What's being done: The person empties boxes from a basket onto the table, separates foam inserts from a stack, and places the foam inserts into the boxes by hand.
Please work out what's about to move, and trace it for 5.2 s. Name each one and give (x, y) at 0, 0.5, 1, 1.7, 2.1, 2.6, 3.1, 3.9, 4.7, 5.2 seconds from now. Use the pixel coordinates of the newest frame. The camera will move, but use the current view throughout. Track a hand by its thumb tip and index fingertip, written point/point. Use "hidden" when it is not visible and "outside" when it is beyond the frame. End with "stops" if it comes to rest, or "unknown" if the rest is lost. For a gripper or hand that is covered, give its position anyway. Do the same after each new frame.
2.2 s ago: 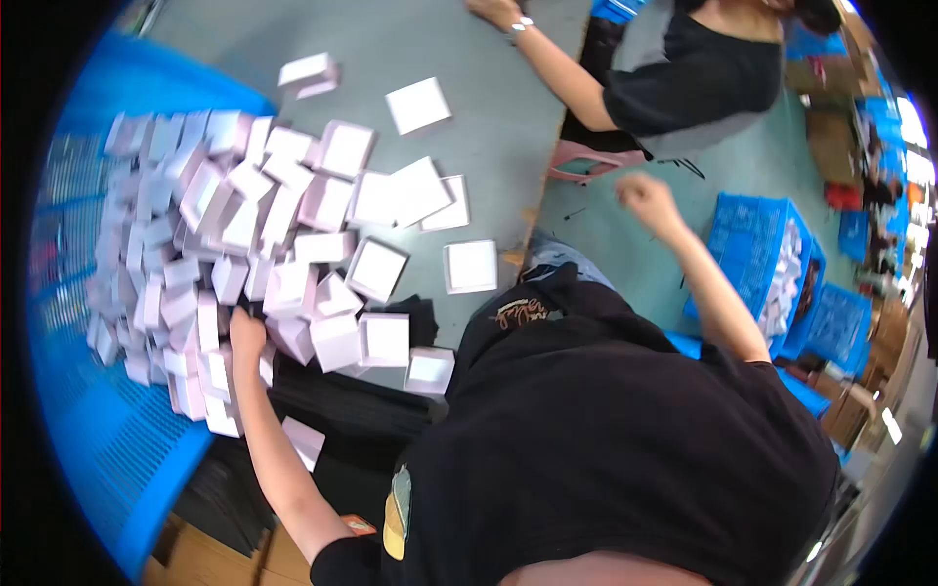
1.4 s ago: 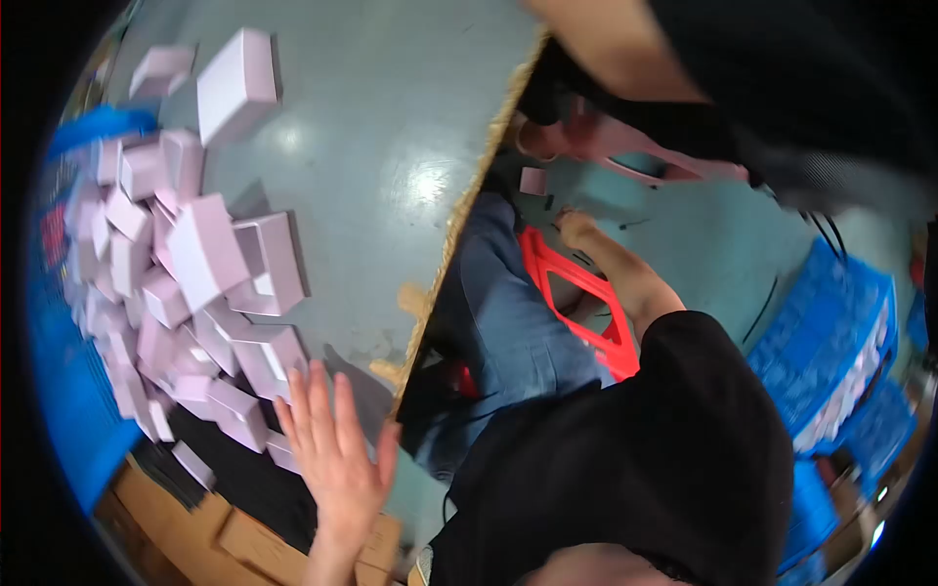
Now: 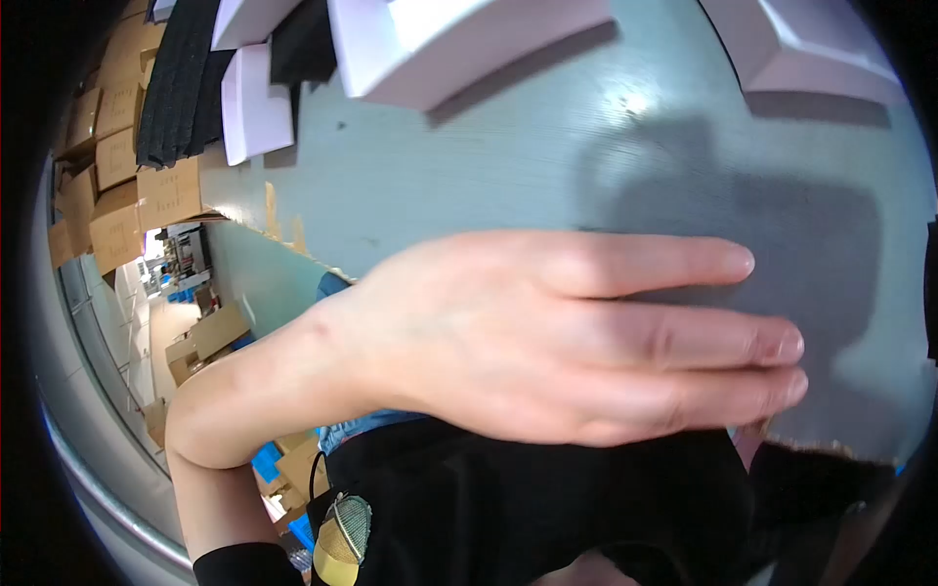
pale pink open box: hidden (516, 512) outside (612, 79) (612, 79) (612, 79) (594, 64) (885, 203) (885, 203) hidden
pale pink open box: (256, 103) (256, 103) (256, 103) (256, 103) (256, 103) (256, 103) (256, 103) (277, 194) (253, 222) hidden
black foam square: (368, 18) (368, 18) (368, 18) (346, 15) (335, 13) hidden (600, 61) (880, 198) (880, 198) hidden
black foam square: hidden hidden hidden hidden hidden (288, 26) (288, 26) outside (165, 239) hidden
left hand: (683, 373)/(750, 372) (625, 404)/(788, 464) (440, 384)/(462, 376) (447, 324)/(459, 319) (461, 257)/(476, 254) (458, 250)/(258, 24) (565, 213)/outside (303, 259)/(247, 199) (444, 321)/(365, 103) unknown
right hand: (657, 295)/(664, 283) (557, 541)/(526, 525) outside (188, 105)/(200, 51) (297, 23)/(281, 6) unknown

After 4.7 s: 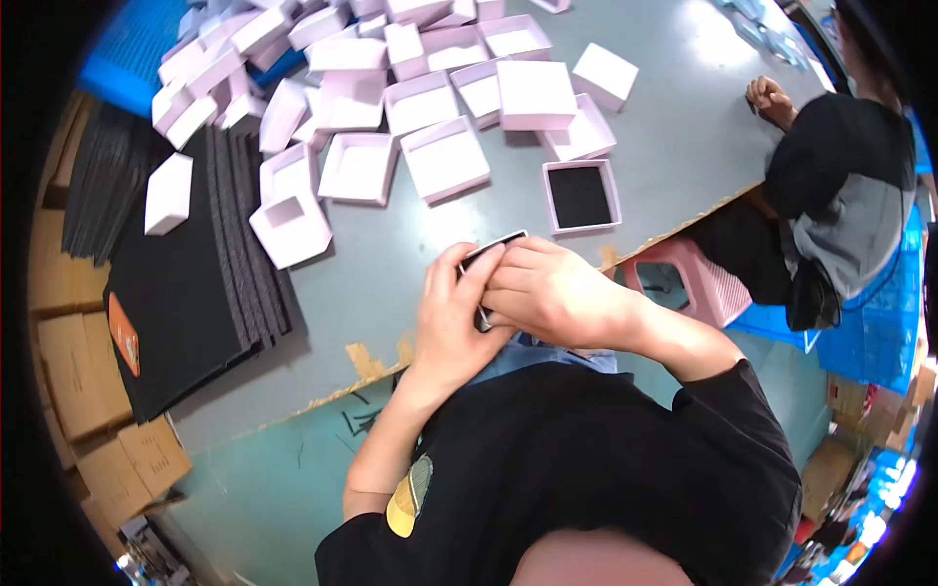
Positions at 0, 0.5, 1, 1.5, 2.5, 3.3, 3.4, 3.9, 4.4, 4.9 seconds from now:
pale pink open box: (582, 196) (663, 159) (721, 106) (721, 106) (721, 106) hidden hidden hidden hidden hidden
pale pink open box: (491, 271) (635, 211) (678, 129) stops
pale pink open box: (535, 94) (535, 94) (475, 173) (418, 259) (416, 234) stops
pale pink open box: (604, 76) (604, 76) (602, 75) (606, 79) (583, 117) stops
black foam square: (580, 196) (664, 159) (722, 105) (722, 105) (722, 105) hidden hidden hidden hidden hidden
black foam square: (491, 268) (636, 210) (683, 125) stops
small stack of black foam squares: hidden hidden hidden hidden hidden (257, 312) (260, 311) (260, 306) (376, 358) (560, 235)
left hand: (509, 316)/(496, 244) (597, 277)/(600, 210) (540, 118)/(578, 77) (423, 303)/(367, 240) (197, 295)/(198, 251) (208, 292)/(202, 250) (209, 292)/(203, 250) (246, 283)/(207, 249) (235, 275)/(202, 241) (540, 170)/(552, 89)
right hand: (510, 321)/(488, 296) (629, 259)/(624, 216) (623, 66)/(604, 45) (589, 68)/(581, 57) (316, 386)/(262, 371) (278, 343)/(277, 333) (280, 347)/(283, 337) (273, 348)/(275, 339) (422, 388)/(401, 379) (572, 279)/(558, 261)

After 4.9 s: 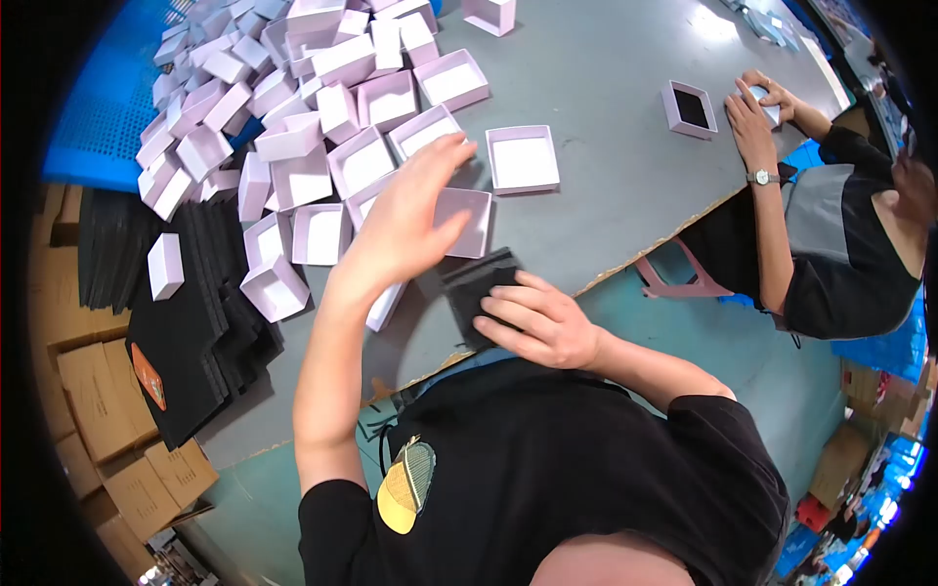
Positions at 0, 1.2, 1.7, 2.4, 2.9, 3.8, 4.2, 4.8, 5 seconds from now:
pale pink open box: (462, 223) (437, 184) (469, 181) (467, 134) stops
pale pink open box: hidden hidden hidden (455, 199) (430, 222) (489, 186) stops
pale pink open box: (427, 136) (427, 136) (427, 136) (427, 136) (427, 136) (429, 142) (439, 143) (507, 82) (519, 90)
small stack of black foam squares: (484, 296) (451, 292) stops
black foam square: hidden hidden (436, 154) (542, 88) stops
black foam square: hidden hidden hidden (458, 309) (427, 197) (488, 185) stops
black foam square: hidden hidden hidden hidden hidden (465, 283) (420, 129) (507, 82) (519, 88)
left hand: (467, 231)/(469, 149) (429, 214)/(421, 170) (468, 227)/(452, 214) (440, 173)/(424, 162) (408, 217)/(392, 207) (405, 180)/(411, 181) (424, 183)/(407, 159) (335, 278)/(339, 247) (373, 189)/(383, 155)
right hand: (504, 331)/(483, 321) (490, 302)/(486, 286) (496, 211)/(489, 202) (492, 355)/(470, 322) (493, 224)/(463, 193) (504, 305)/(481, 283) (426, 151)/(421, 147) (507, 131)/(493, 124) (576, 73)/(567, 59)

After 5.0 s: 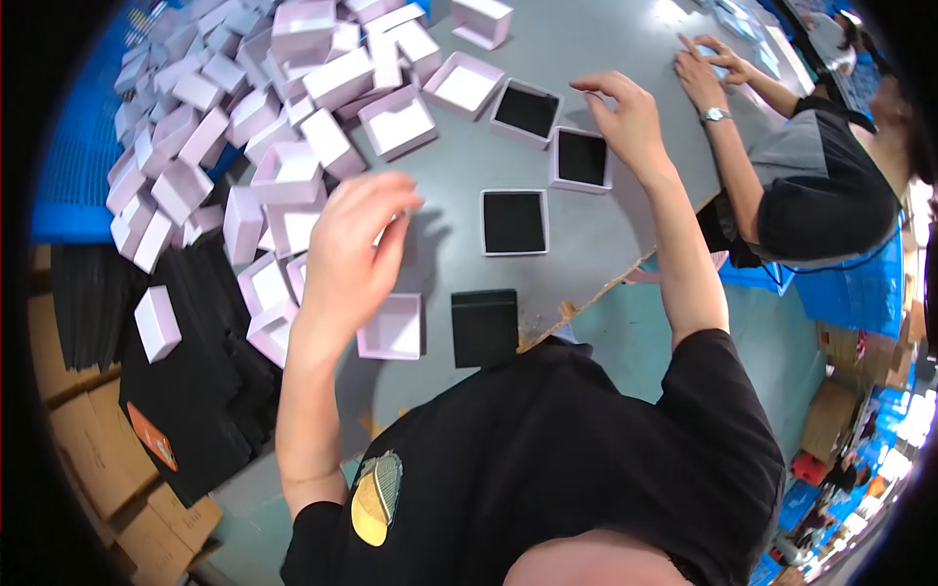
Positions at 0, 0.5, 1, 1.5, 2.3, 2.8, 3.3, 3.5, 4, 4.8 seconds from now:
pale pink open box: (390, 325) (390, 325) (390, 325) (390, 325) (400, 299) (468, 233) (485, 194) (541, 179) stops
pale pink open box: (582, 158) (582, 158) (582, 158) (575, 159) (618, 146) stops
pale pink open box: (525, 111) (525, 110) (525, 109) (527, 105) (533, 65) stops
pale pink open box: (359, 203) (359, 203) (359, 203) (359, 203) (359, 203) (359, 203) (372, 205) (378, 205) (414, 231) (463, 158)
black foam square: (525, 110) (526, 107) (527, 106) (527, 102) (533, 62) stops
black foam square: hidden hidden hidden hidden (487, 259) (467, 239) (483, 194) (541, 179) stops
black foam square: hidden hidden hidden hidden hidden (454, 330) (454, 330) (436, 312) (403, 255) (462, 157)
left hand: (399, 231)/(411, 197) (517, 137)/(529, 122) (515, 134)/(530, 119) (386, 242)/(410, 183) (388, 324)/(376, 265) (481, 272)/(426, 185) (383, 248)/(377, 209) (380, 244)/(372, 244) (435, 267)/(362, 191) (464, 353)/(467, 343)
right hand: (582, 95)/(573, 81) (558, 98)/(560, 96) (687, 250)/(678, 226) (548, 143)/(534, 111) (526, 260)/(520, 261) (511, 264)/(501, 251) (507, 219)/(495, 211) (492, 313)/(469, 311) (457, 243)/(441, 236) (515, 339)/(472, 322)

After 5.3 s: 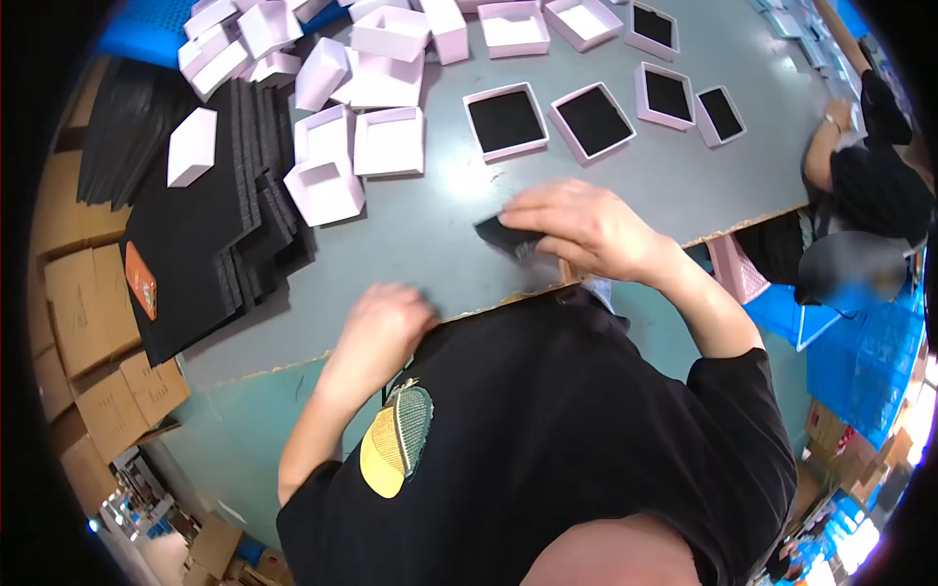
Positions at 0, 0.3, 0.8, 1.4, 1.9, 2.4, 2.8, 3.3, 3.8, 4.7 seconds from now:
pale pink open box: (325, 190) (325, 190) (340, 179) (522, 212) (577, 135) stops
pale pink open box: (388, 142) (388, 142) (388, 142) (388, 142) (388, 142) (388, 142) (388, 142) (388, 142) (427, 141) (544, 77)
small stack of black foam squares: (510, 237) (448, 137) (508, 182) (522, 212) (551, 170) (576, 134) stops
small stack of black foam squares: hidden hidden hidden hidden hidden (270, 222) (270, 212) (447, 258) (489, 271) (489, 271)
black foam square: hidden hidden hidden hidden hidden hidden hidden hidden (419, 234) (545, 76)
left hand: (422, 330)/(423, 322) (357, 379)/(370, 349) (330, 205)/(329, 134) (539, 241)/(500, 144) (233, 249)/(235, 232) (218, 228)/(219, 191) (219, 228)/(221, 191) (273, 224)/(261, 181) (435, 193)/(404, 116) (345, 170)/(336, 163)
right hand: (546, 248)/(514, 221) (461, 140)/(448, 128) (535, 207)/(519, 187) (557, 246)/(541, 231) (493, 177)/(470, 149) (267, 239)/(240, 229) (289, 232)/(269, 225) (481, 314)/(444, 273) (475, 251)/(455, 237) (465, 279)/(454, 264)

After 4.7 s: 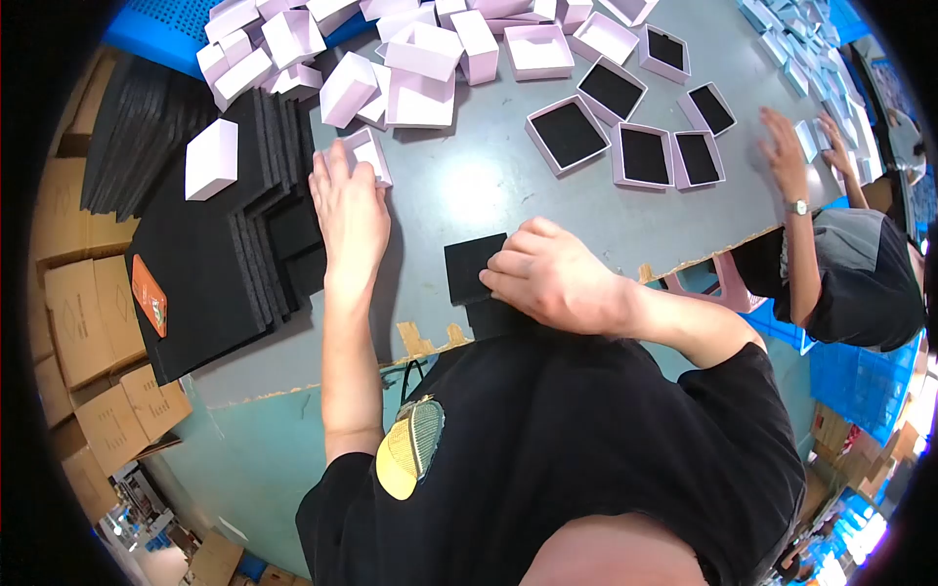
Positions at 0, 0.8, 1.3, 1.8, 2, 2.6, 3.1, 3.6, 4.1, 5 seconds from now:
pale pink open box: (363, 157) (537, 139) (600, 100) stops
pale pink open box: (419, 100) (423, 98) (454, 181) (509, 178) (562, 133) stops
pale pink open box: (422, 51) (422, 51) (422, 51) (422, 51) (446, 82) (465, 168) (499, 150) (529, 127) stops
pale pink open box: (347, 89) (347, 89) (347, 89) (347, 89) (347, 89) (347, 89) (347, 89) (347, 89) (347, 89) (338, 60)
black foam square: (476, 268) (537, 138) (600, 100) stops
black foam square: hidden hidden (519, 224) (508, 178) (562, 133) stops
black foam square: hidden hidden hidden hidden hidden (467, 155) (497, 151) (528, 126) stops
small stack of black foam squares: hidden hidden hidden hidden hidden hidden (294, 233) (301, 244) (308, 225) (455, 246)
left hand: (374, 188)/(365, 180) (439, 156)/(437, 115) (460, 222)/(438, 177) (509, 212)/(477, 131) (432, 140)/(431, 104) (461, 203)/(445, 178) (498, 200)/(468, 113) (253, 185)/(255, 149) (268, 188)/(262, 154) (352, 92)/(325, 27)
right hand: (506, 298)/(496, 284) (553, 190)/(551, 170) (566, 258)/(554, 232) (534, 206)/(536, 201) (559, 249)/(547, 222) (507, 176)/(504, 157) (518, 168)/(517, 163) (325, 265)/(303, 245) (327, 262)/(330, 250) (480, 272)/(464, 239)

